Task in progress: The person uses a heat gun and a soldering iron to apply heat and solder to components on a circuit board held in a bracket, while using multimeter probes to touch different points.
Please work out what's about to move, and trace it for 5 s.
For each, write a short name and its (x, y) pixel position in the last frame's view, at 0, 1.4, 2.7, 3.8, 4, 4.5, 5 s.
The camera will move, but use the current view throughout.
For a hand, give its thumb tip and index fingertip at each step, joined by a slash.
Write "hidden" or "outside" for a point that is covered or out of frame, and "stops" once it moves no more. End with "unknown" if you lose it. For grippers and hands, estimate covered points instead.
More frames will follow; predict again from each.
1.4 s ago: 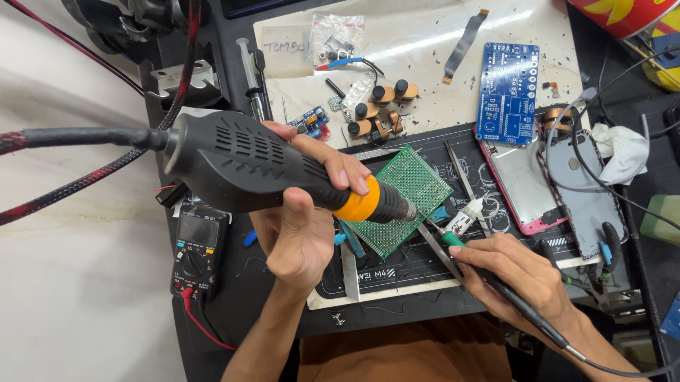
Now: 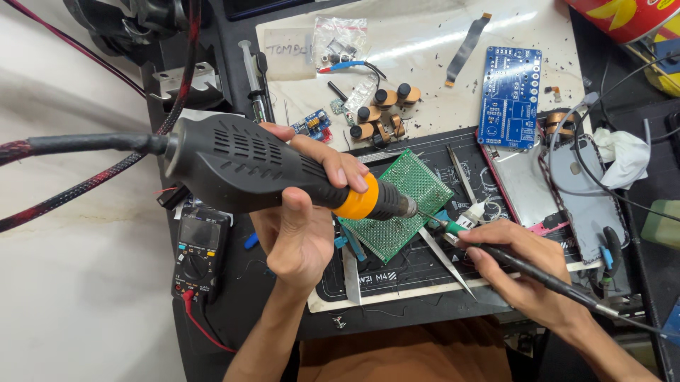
black and orange heat gun: (282, 172) (291, 173) (275, 174) (253, 170) (254, 171) (251, 170) (247, 177)
soldering iron with green collar: (515, 262) (505, 276) (493, 279) (478, 263) (476, 263) (485, 252) (481, 262)
left hand: (287, 192)/(291, 137) (299, 194)/(301, 138) (281, 194)/(283, 138) (259, 190)/(258, 133) (257, 191)/(258, 133) (255, 188)/(258, 134) (250, 197)/(257, 141)
right hand: (476, 253)/(471, 237) (470, 259)/(468, 240) (456, 264)/(454, 245) (442, 249)/(435, 229) (442, 249)/(432, 227) (447, 238)/(441, 220) (444, 255)/(436, 236)

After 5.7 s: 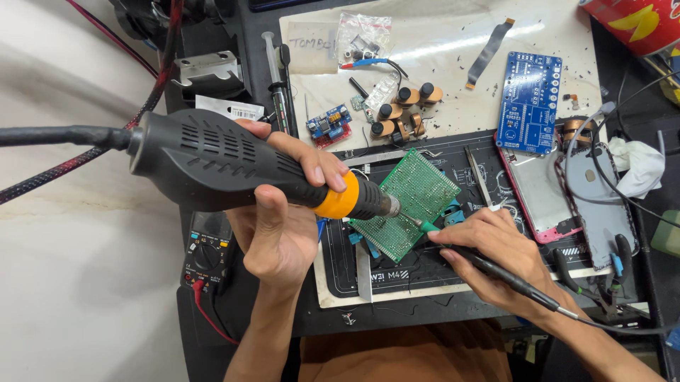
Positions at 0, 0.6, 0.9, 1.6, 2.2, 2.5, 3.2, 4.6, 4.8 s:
black and orange heat gun: (255, 170) (274, 176) (278, 177) (283, 173) (280, 161) (275, 161) (268, 163) (268, 173) (271, 173)
soldering iron with green collar: (483, 263) (492, 274) (496, 279) (503, 282) (503, 270) (497, 268) (487, 261) (480, 266) (478, 268)
metal tweezers: (449, 254) (449, 254) (449, 254) (449, 254) (449, 254) (449, 254) (449, 254) (455, 232) (450, 231)
left hand: (258, 189)/(267, 134) (279, 196)/(287, 138) (285, 198)/(293, 139) (288, 192)/(298, 134) (289, 181)/(290, 126) (284, 180)/(285, 126) (276, 183)/(276, 129) (278, 192)/(279, 135) (280, 195)/(280, 135)
right hand: (444, 255)/(439, 235) (455, 266)/(447, 245) (463, 270)/(451, 249) (469, 273)/(460, 253) (464, 259)/(461, 240) (457, 257)/(455, 235) (447, 249)/(443, 229) (465, 259)/(462, 225) (468, 262)/(458, 223)

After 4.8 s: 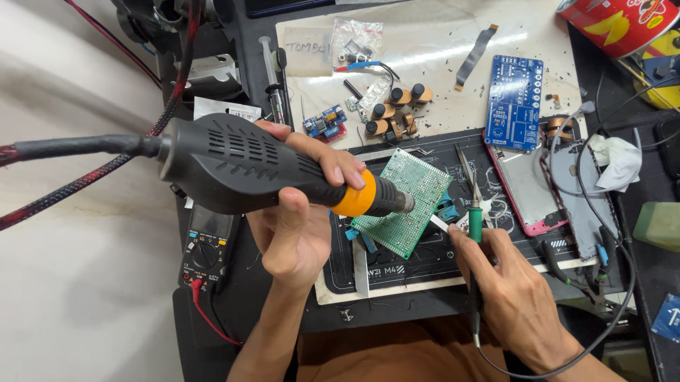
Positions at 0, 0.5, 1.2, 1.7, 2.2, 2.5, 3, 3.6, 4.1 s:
black and orange heat gun: (278, 173) (283, 176) (287, 174) (285, 171) (281, 174) (281, 178) (284, 181) (272, 181) (257, 181)
soldering iron with green collar: (475, 265) (474, 266) (472, 265) (483, 252) (481, 248) (480, 243) stops
left hand: (289, 193)/(286, 137) (294, 199)/(292, 140) (297, 195)/(297, 138) (294, 197)/(295, 137) (290, 197)/(292, 137) (290, 202)/(292, 141) (295, 204)/(296, 142) (284, 204)/(284, 142) (277, 204)/(271, 143)
right hand: (465, 260)/(455, 222) (467, 265)/(453, 225) (475, 271)/(453, 224) (453, 241)/(455, 214) (450, 239)/(460, 224) (450, 236)/(464, 222) (451, 236)/(467, 221) (458, 234)/(468, 220) (460, 234)/(468, 219)

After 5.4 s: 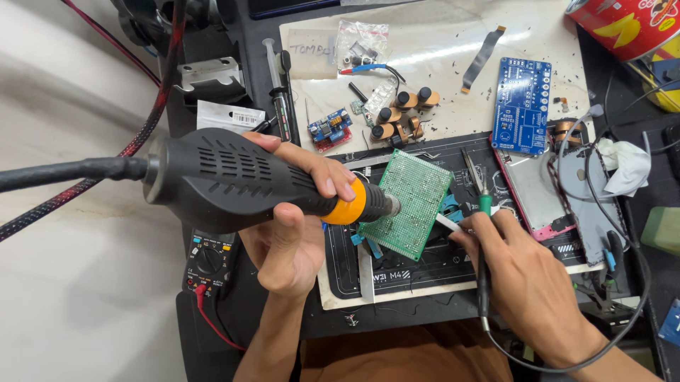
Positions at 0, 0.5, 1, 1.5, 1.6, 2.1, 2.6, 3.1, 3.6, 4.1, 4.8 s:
black and orange heat gun: (263, 187) (259, 187) (261, 185) (260, 190) (260, 190) (263, 187) (265, 185) (265, 184) (266, 184) (269, 184) (280, 182)
soldering iron with green collar: (483, 253) (513, 217) (491, 210) (492, 215) (492, 215) (492, 219) (490, 224) (489, 231) (491, 234) (496, 239) (498, 240)
metal tweezers: (456, 228) (466, 245) stops
left hand: (285, 208)/(275, 149) (278, 209)/(272, 148) (281, 208)/(272, 149) (279, 212)/(272, 152) (279, 212)/(272, 152) (284, 208)/(273, 149) (284, 205)/(274, 146) (283, 206)/(276, 147) (286, 206)/(279, 146) (289, 205)/(281, 145) (298, 204)/(293, 143)
right hand: (455, 241)/(475, 230) (471, 231)/(465, 212) (453, 223)/(443, 204) (453, 224)/(444, 206) (453, 225)/(444, 206) (453, 227)/(444, 208) (453, 230)/(444, 214) (452, 235)/(442, 216) (453, 239)/(444, 220) (459, 240)/(450, 222) (460, 242)/(452, 223)

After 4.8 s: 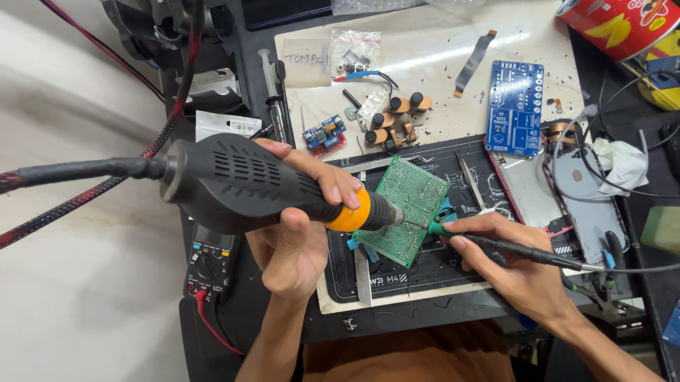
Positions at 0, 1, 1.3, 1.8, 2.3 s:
soldering iron with green collar: (497, 244) (494, 243) (492, 241) (493, 244) (467, 301)
right hand: (459, 246)/(451, 228) (457, 245)/(448, 227) (456, 243)/(446, 225) (455, 248)/(445, 230) (437, 281)/(429, 256)

